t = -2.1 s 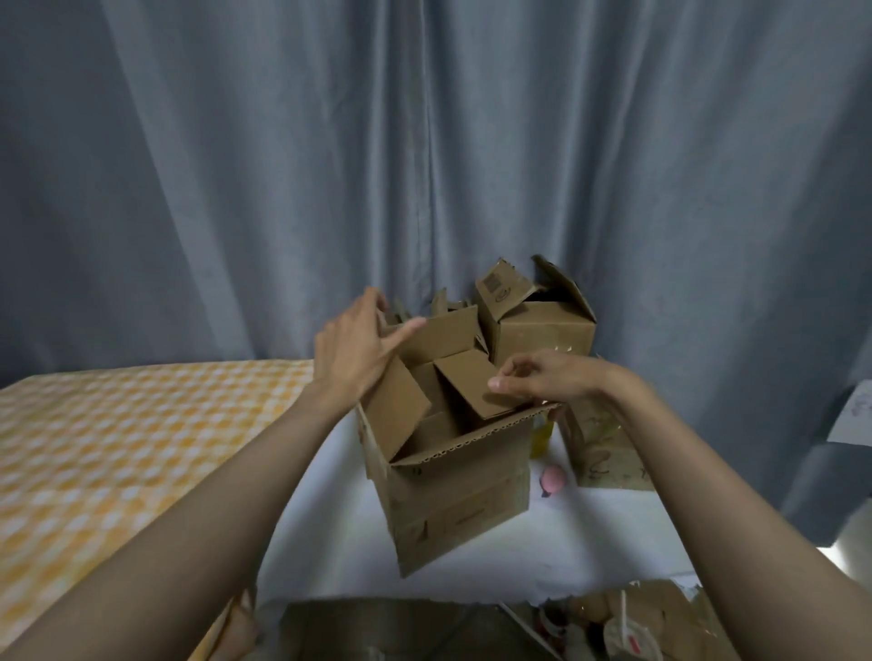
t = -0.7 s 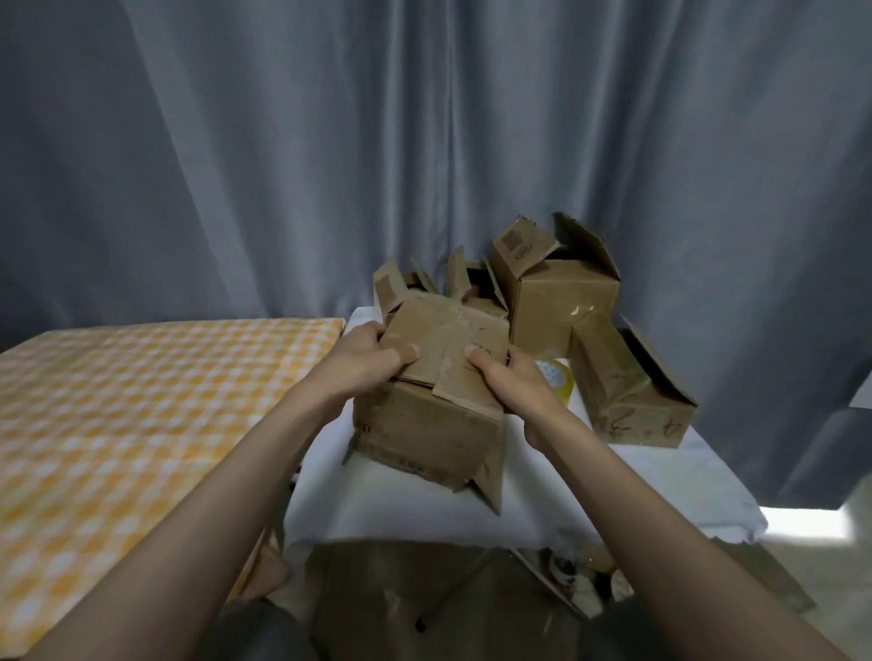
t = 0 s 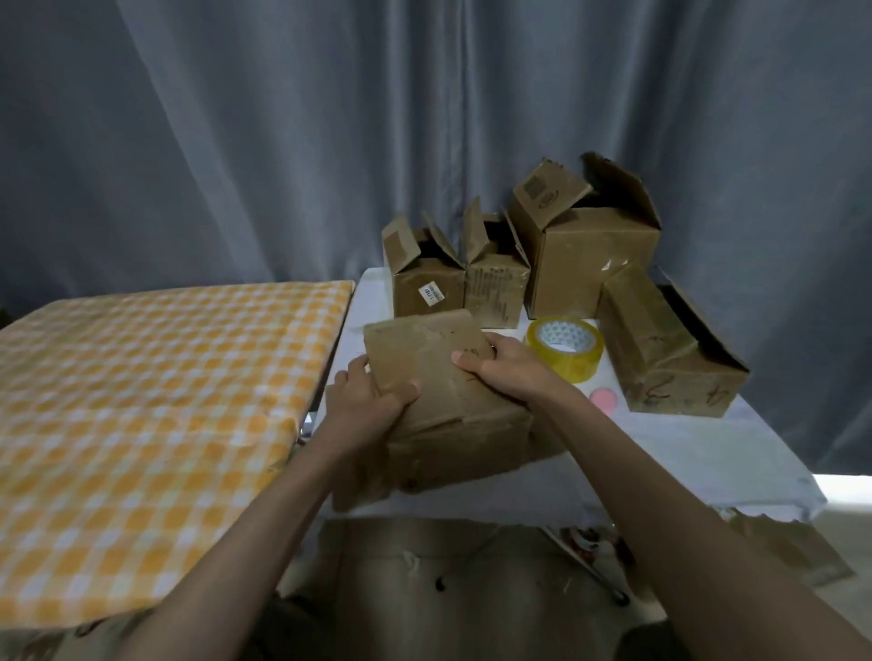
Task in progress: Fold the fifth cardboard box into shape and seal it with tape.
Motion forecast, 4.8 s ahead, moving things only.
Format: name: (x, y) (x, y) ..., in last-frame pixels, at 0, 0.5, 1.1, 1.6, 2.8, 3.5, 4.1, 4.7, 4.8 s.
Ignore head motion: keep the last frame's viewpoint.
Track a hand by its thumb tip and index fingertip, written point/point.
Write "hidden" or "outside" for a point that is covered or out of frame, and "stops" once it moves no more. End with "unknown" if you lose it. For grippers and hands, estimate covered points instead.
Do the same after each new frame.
cardboard box with round black logo: (443, 402) (436, 403) (430, 399) (431, 398) stops
yellow packing tape roll: (564, 348) (564, 348) (563, 344) (564, 310) (571, 310) (576, 321) (615, 275) (502, 270) (494, 288)
left hand: (429, 379)/(379, 355) (457, 427)/(453, 354) (461, 438)/(446, 352) (506, 396)/(467, 332) (542, 327)/(539, 306) (550, 306)/(558, 295) (503, 218)/(509, 224) (400, 223)/(409, 228) (404, 247)/(409, 244)
right hand: (451, 348)/(458, 340) (448, 345)/(442, 336) (556, 378)/(553, 340) (562, 342)/(564, 316) (553, 349)/(559, 314) (551, 346)/(554, 309) (575, 290)/(606, 283) (501, 271)/(508, 242) (496, 287)/(502, 259)

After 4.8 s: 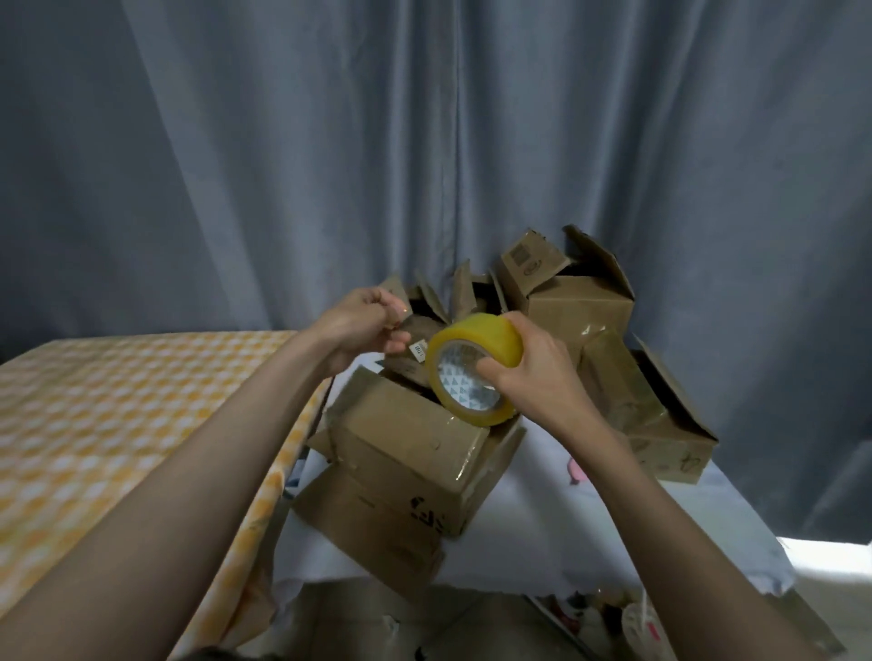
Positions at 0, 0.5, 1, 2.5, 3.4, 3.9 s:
yellow packing tape roll: (476, 368) (457, 383) (431, 387) (427, 387) (526, 440) (507, 425)
left hand: (396, 315)/(401, 313) (384, 354)/(385, 348) (346, 361)/(354, 360) (375, 404)/(392, 382) (437, 430)/(432, 381) (427, 430)/(414, 375)
right hand: (479, 358)/(485, 333) (462, 405)/(483, 385) (430, 394)/(433, 362) (430, 404)/(443, 387) (512, 425)/(546, 401) (511, 432)/(523, 414)

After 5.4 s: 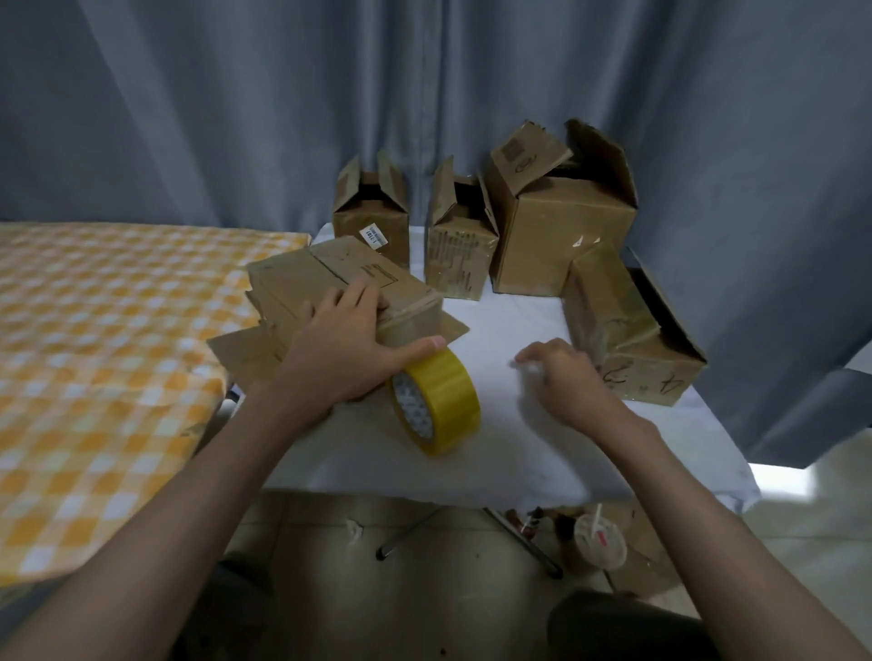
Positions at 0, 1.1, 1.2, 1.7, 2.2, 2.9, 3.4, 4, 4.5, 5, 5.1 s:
yellow packing tape roll: (436, 399) (434, 403) (434, 403) (434, 404) (434, 404) (431, 404) (441, 408) (452, 395) (447, 402) (446, 383) (456, 374)
small pink cutter: (531, 367) (432, 323) (431, 325) (500, 333) (494, 384) stops
left hand: (443, 337)/(389, 313) (451, 354)/(398, 309) (451, 354)/(399, 308) (452, 354)/(398, 308) (453, 353)/(397, 310) (449, 344)/(397, 310) (407, 311)/(385, 313) (405, 323)/(402, 269) (464, 335)/(462, 322) (429, 318)/(434, 327) (444, 302)/(446, 314)
right hand: (546, 377)/(520, 361) (444, 322)/(425, 316) (441, 321)/(422, 317) (504, 327)/(501, 325) (453, 338)/(445, 346) (417, 347)/(411, 346) (433, 342)/(428, 347) (467, 333)/(460, 337) (459, 331)/(456, 336) (440, 351)/(448, 317) (455, 333)/(461, 315)

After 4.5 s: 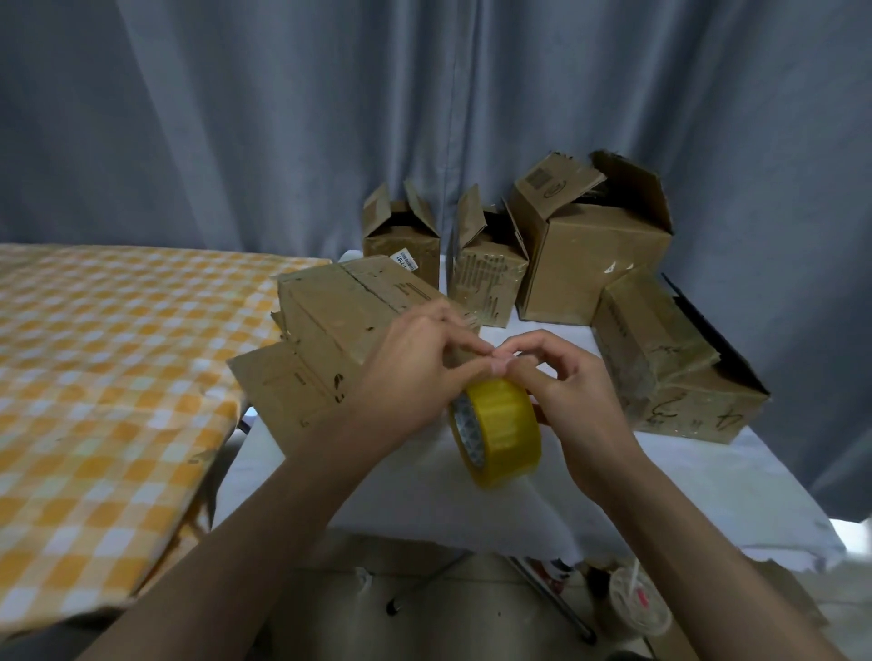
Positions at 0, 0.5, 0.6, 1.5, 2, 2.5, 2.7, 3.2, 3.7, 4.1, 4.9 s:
cardboard box with round black logo: (361, 348) (361, 348) (361, 348) (370, 346) (371, 374) (368, 383) (377, 381) (376, 382) (371, 383) (376, 383) (388, 384)
yellow packing tape roll: (493, 429) (494, 407) (511, 395) (529, 353) stops
left hand: (504, 358)/(499, 344) (465, 339)/(470, 348) (484, 321)/(488, 333) (390, 407)/(403, 305) (433, 439)/(432, 334) (433, 351)/(429, 313) (377, 319)/(375, 296) (366, 338)/(338, 324) (378, 387)/(310, 325) (313, 292)/(307, 279) (335, 329)/(317, 321)
right hand: (498, 353)/(495, 359) (478, 375)/(486, 338) (495, 355)/(501, 335) (533, 363)/(532, 339) (465, 317)/(453, 317) (463, 364)/(450, 345) (464, 365)/(449, 342) (464, 367)/(452, 341) (472, 365)/(457, 340) (483, 363)/(478, 327) (481, 346)/(486, 312)

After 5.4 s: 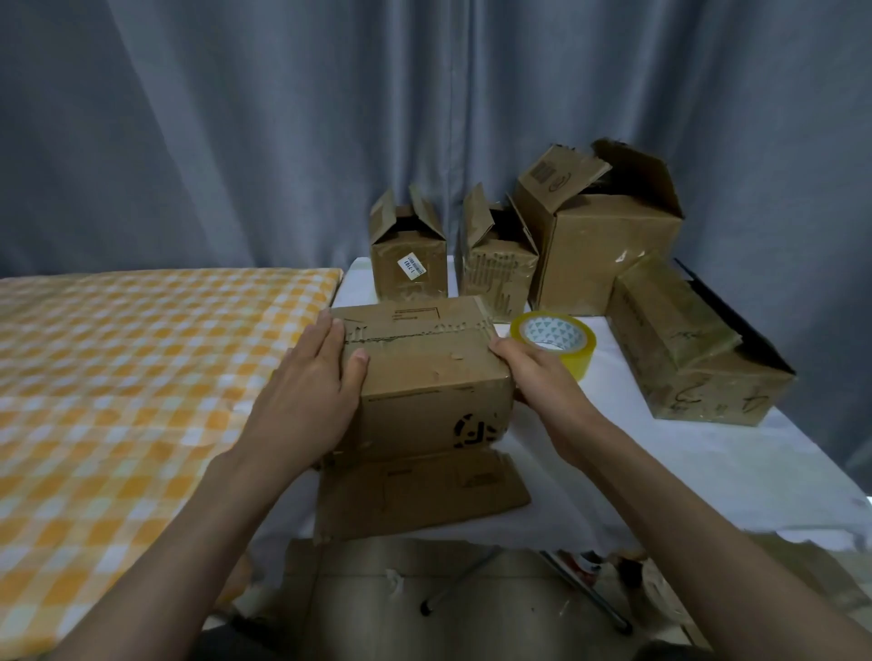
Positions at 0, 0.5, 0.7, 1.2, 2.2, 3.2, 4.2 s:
cardboard box with round black logo: (417, 386) (418, 386) (419, 384) (417, 383) (436, 372) (454, 382) (454, 382)
yellow packing tape roll: (552, 345) (552, 345) (552, 345) (552, 345) (615, 306) (738, 368) (720, 447)
left hand: (362, 344)/(339, 309) (372, 350)/(338, 311) (371, 349)/(338, 311) (371, 351)/(338, 313) (477, 337)/(443, 292) (574, 289)/(582, 287) (453, 245)/(468, 244)
right hand: (490, 337)/(478, 340) (478, 338)/(481, 314) (474, 328)/(496, 305) (477, 311)/(479, 285) (589, 354)/(589, 331) (630, 382)/(623, 374) (597, 373)/(577, 401)

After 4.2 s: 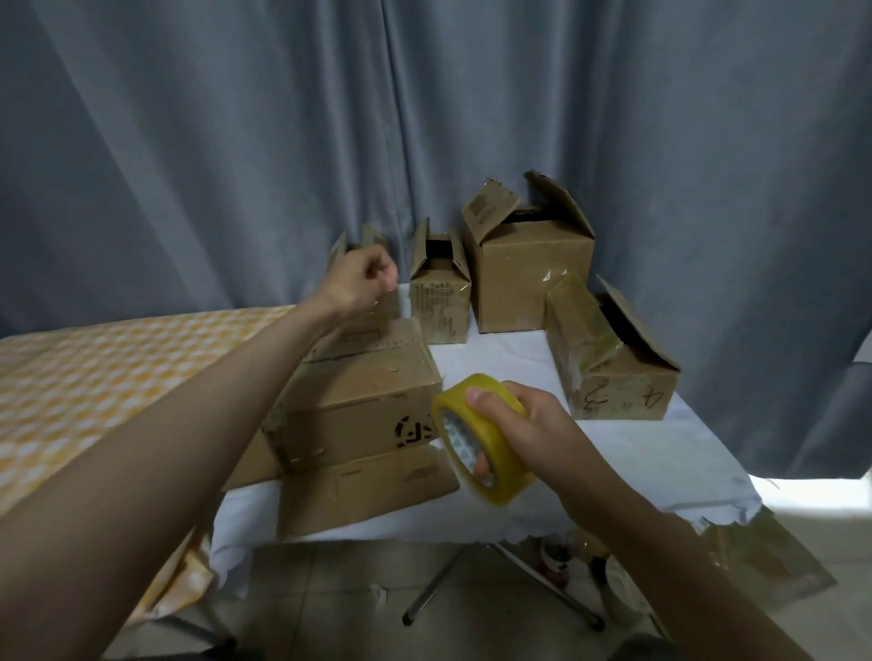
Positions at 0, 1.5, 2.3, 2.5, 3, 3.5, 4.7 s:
cardboard box with round black logo: (357, 402) (347, 407) stops
yellow packing tape roll: (484, 438) (457, 433) (462, 451) (461, 456) stops
small pink cutter: (481, 466) hidden hidden hidden (491, 356) (466, 385) hidden
left hand: (381, 282)/(390, 282) (435, 353)/(433, 335) (455, 380)/(430, 329) (460, 383)/(436, 345) (459, 402)/(434, 340) (459, 405)/(434, 339) (458, 394)/(436, 342)
right hand: (473, 386)/(467, 411) (450, 398)/(447, 418) (499, 375)/(481, 410) (480, 408)/(483, 406) (478, 357)/(478, 352) (468, 380)/(452, 381) (447, 403)/(438, 408)

